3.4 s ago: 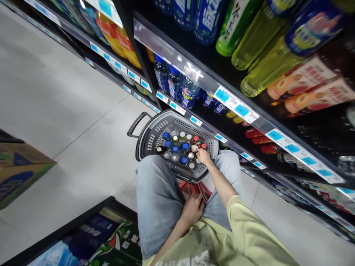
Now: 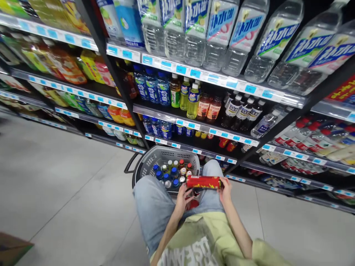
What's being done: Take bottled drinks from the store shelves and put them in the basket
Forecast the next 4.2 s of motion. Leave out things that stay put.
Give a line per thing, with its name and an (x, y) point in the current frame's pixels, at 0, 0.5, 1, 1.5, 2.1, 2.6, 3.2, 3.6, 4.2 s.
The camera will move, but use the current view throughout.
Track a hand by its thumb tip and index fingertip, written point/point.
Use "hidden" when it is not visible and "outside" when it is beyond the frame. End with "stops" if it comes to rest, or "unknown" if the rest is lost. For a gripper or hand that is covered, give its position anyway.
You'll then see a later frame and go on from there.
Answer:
red-capped bottle with red and yellow label: (204, 183) (205, 189) (204, 187) (205, 190) (206, 190) (206, 188) (203, 189) (205, 192) (203, 189)
left hand: (186, 186)/(187, 185) (192, 195)/(191, 185) (196, 196)/(190, 180) (192, 186)/(194, 191) unknown

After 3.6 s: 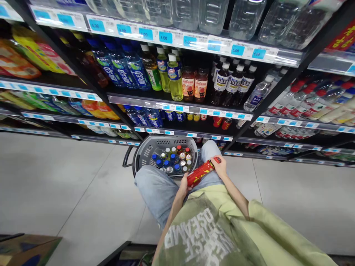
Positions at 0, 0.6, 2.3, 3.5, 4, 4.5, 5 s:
red-capped bottle with red and yellow label: (202, 172) (200, 170) (194, 165) (155, 148) (159, 152) (161, 150) (157, 150)
right hand: (211, 158)/(212, 159) (212, 158)/(212, 159) (200, 151)/(206, 152) (155, 147)/(158, 146) (161, 150)/(161, 151) (164, 152)/(161, 150) (178, 154)/(176, 155)

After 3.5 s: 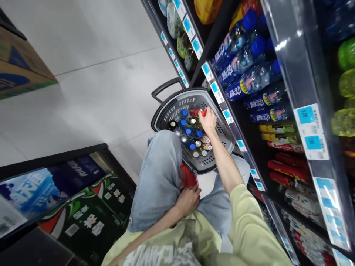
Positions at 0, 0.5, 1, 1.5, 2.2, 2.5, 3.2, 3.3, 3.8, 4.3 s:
red-capped bottle with red and yellow label: hidden hidden hidden hidden (283, 173) (278, 180) (264, 207) (235, 201) (213, 201) (214, 197)
left hand: (199, 197)/(201, 197) (199, 198)/(201, 198) (199, 198)/(198, 197) (199, 195)/(198, 193) (198, 192)/(198, 192) (197, 192)/(198, 192) (205, 191)/(203, 178) (204, 187)/(202, 174) (199, 189)/(201, 178) (196, 192)/(199, 176)
right hand: (199, 111)/(202, 111) (198, 115)/(195, 113) (197, 120)/(197, 113) (209, 145)/(206, 142) unknown

